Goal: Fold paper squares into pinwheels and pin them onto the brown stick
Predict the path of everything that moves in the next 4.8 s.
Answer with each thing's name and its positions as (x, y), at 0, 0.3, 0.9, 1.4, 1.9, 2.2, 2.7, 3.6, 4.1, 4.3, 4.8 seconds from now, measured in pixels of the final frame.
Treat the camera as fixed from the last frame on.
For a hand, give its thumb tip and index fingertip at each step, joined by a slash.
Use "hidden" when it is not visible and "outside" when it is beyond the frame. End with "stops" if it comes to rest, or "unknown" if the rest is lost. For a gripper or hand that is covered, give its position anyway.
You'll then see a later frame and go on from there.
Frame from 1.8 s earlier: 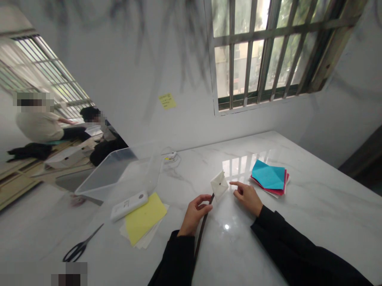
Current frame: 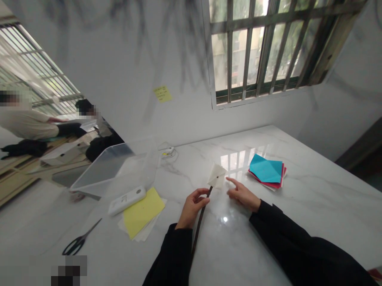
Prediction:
right hand: (227, 194)/(222, 186) (226, 197)/(223, 199) (224, 196)/(223, 197) (231, 192)/(227, 194) (232, 189)/(228, 181) (234, 185)/(232, 167) (234, 186)/(228, 176) (236, 183)/(231, 168) (236, 184)/(231, 176) (236, 190)/(233, 194) (233, 194)/(230, 201)

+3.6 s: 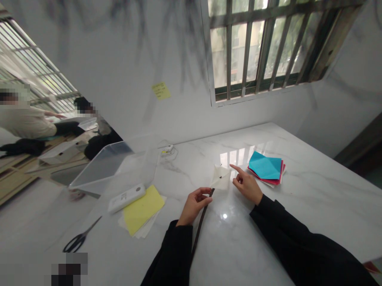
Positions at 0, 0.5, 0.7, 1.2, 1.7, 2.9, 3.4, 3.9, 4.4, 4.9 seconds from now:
white paper square: (221, 177) (219, 177) (216, 174) (217, 174) (217, 174) (197, 176) (194, 187) (207, 192) (207, 192) (212, 185)
brown stick: (201, 222) (200, 221) (199, 219) (199, 221) (199, 222) (209, 234) (217, 247) (211, 251) (207, 254) (208, 240)
small metal pin: (221, 177) (219, 177) (216, 174) (217, 174) (217, 174) (198, 176) (194, 186) (206, 191) (207, 190) (212, 182)
left hand: (213, 199)/(211, 191) (213, 198)/(211, 191) (210, 195)/(208, 189) (210, 195)/(208, 189) (211, 196)/(208, 189) (195, 187)/(195, 181) (193, 188)/(194, 183) (207, 191)/(208, 187) (206, 191)/(208, 186) (194, 187)/(192, 182)
right hand: (235, 180)/(230, 165) (235, 181)/(230, 173) (235, 187)/(233, 191) (232, 191)/(230, 198) (232, 198)/(224, 199) (204, 229)/(206, 232) (211, 238)/(208, 237) (210, 196)/(207, 195) (210, 195)/(209, 195) (216, 186)/(216, 188)

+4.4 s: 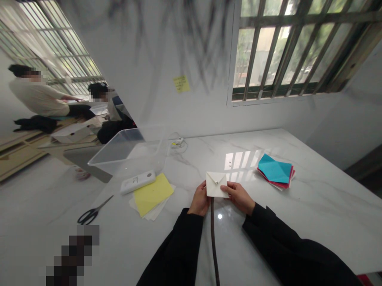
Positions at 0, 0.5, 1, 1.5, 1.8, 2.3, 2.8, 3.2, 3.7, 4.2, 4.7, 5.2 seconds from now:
white paper square: (217, 184) (221, 178) (219, 182) (217, 184) (217, 185) (219, 185) (219, 183) (218, 183) (212, 182) (210, 179) stops
brown stick: (214, 240) (214, 228) (219, 229) stops
small metal pin: (217, 183) (221, 176) (217, 180) (216, 183) (217, 184) (219, 186) (220, 186) (226, 183) (232, 180) hidden hidden hidden
left hand: (217, 183)/(217, 179) (203, 178)/(202, 174) (212, 177)/(208, 173) (216, 181)/(216, 180) (216, 182)/(216, 182) (221, 183)/(220, 182) (221, 185)/(220, 183) (218, 184)/(218, 182) (210, 181)/(210, 178) stops
right hand: (220, 187)/(217, 187) (225, 180)/(224, 183) (222, 184)/(219, 184) (221, 186)/(218, 184) (225, 183)/(226, 178) (221, 186)/(221, 186) (221, 186)/(221, 186) (222, 185)/(221, 187) (235, 180)/(233, 181) (232, 179)/(229, 175) (233, 170)/(230, 168) (231, 169)/(227, 166)

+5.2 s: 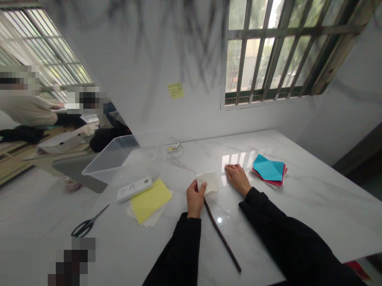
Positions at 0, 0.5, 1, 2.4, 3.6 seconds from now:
white paper square: (208, 182) (208, 179) (214, 179) (220, 180) (211, 187)
left hand: (206, 182)/(205, 181) (203, 178)/(205, 178) (212, 182)/(200, 172) (208, 185)/(205, 186) (200, 188)/(199, 186)
right hand: (228, 171)/(224, 168) (218, 189)/(217, 176) (223, 182)/(223, 168) (229, 175)/(226, 172) (224, 178)/(222, 173)

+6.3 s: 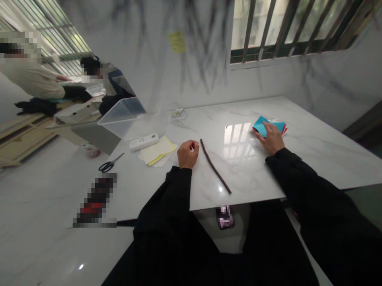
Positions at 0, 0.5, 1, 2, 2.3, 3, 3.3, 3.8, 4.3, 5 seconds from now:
blue paper square: (267, 126) (267, 125) (264, 124) (208, 125) (210, 127) (215, 132) (215, 129) (214, 131) (216, 135) (216, 135)
left hand: (196, 142)/(198, 146) (200, 138)/(202, 142) (200, 132)/(201, 134) (205, 132)/(203, 130) (207, 135)/(203, 131) (196, 127)/(201, 125) (194, 127)/(204, 126) (211, 137)/(199, 126) (215, 138)/(211, 133) (214, 138)/(210, 139)
right hand: (255, 132)/(260, 124) (260, 133)/(260, 134) (262, 128)/(263, 133) (213, 141)/(211, 139) (224, 129)/(228, 123) (227, 130)/(230, 132) (227, 130)/(228, 131) (227, 128)/(224, 135) (220, 137)/(218, 139) (219, 138)/(219, 141)

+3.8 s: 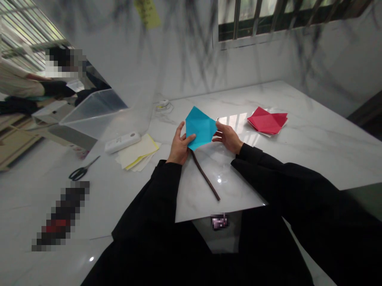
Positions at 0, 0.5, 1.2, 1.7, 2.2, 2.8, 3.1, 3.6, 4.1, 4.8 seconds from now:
blue paper square: (200, 128) (202, 132) (203, 133) (203, 134) (207, 136) (214, 124) (211, 126) (206, 129) (202, 131) (201, 137)
left hand: (197, 135)/(185, 122) (202, 136)/(198, 130) (200, 136)/(197, 136) (201, 136)/(197, 137) (206, 138)/(201, 138) (208, 145)/(208, 141) (209, 139)/(205, 140) (207, 135)/(197, 125) (201, 133)/(191, 125) (201, 134)/(192, 125)
right hand: (214, 124)/(213, 131) (207, 134)/(206, 136) (207, 135)/(207, 138) (206, 135)/(207, 139) (206, 137)/(207, 138) (212, 125)/(213, 125) (209, 129)/(210, 130) (205, 134)/(208, 137) (207, 132)/(212, 136) (211, 129)/(207, 134)

